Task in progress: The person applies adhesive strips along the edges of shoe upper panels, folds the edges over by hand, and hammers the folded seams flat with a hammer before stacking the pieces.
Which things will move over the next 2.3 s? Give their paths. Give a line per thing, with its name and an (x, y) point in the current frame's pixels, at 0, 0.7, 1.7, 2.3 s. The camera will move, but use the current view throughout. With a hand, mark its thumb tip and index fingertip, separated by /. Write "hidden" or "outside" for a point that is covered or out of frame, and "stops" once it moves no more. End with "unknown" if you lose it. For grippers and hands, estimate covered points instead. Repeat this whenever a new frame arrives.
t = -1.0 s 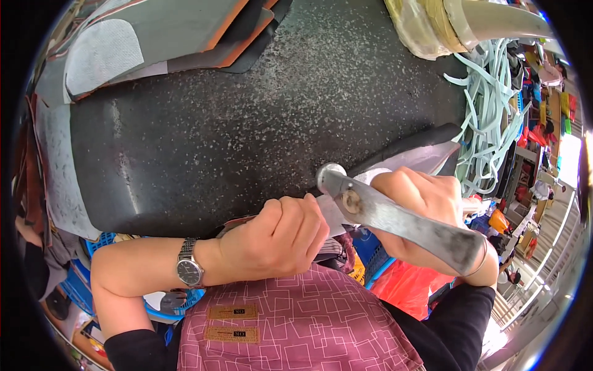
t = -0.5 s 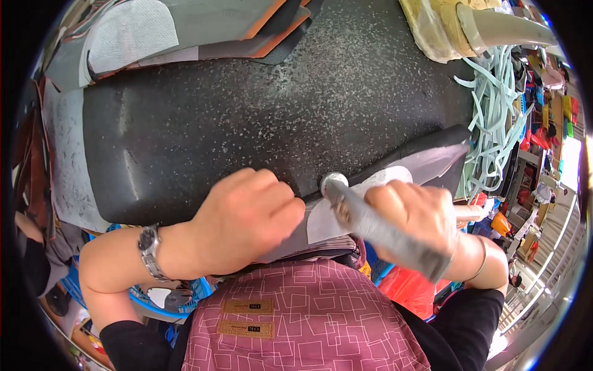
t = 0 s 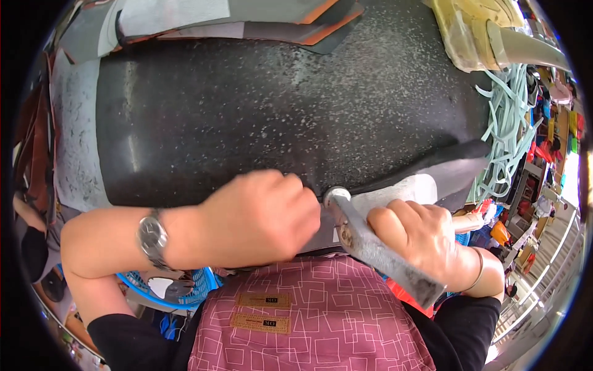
metal cobbler's hammer: (380, 250) (363, 249) (476, 215) (464, 191)
gray shoe upper panel with white patch: (366, 206) (340, 209) (383, 196) (336, 142)
left hand: (287, 228)/(293, 215) (266, 222)/(274, 201) (366, 237)/(395, 215) (237, 173)/(290, 133)
right hand: (376, 228)/(381, 223) (352, 234)/(357, 219) (456, 208)/(467, 200) (439, 164)/(452, 146)

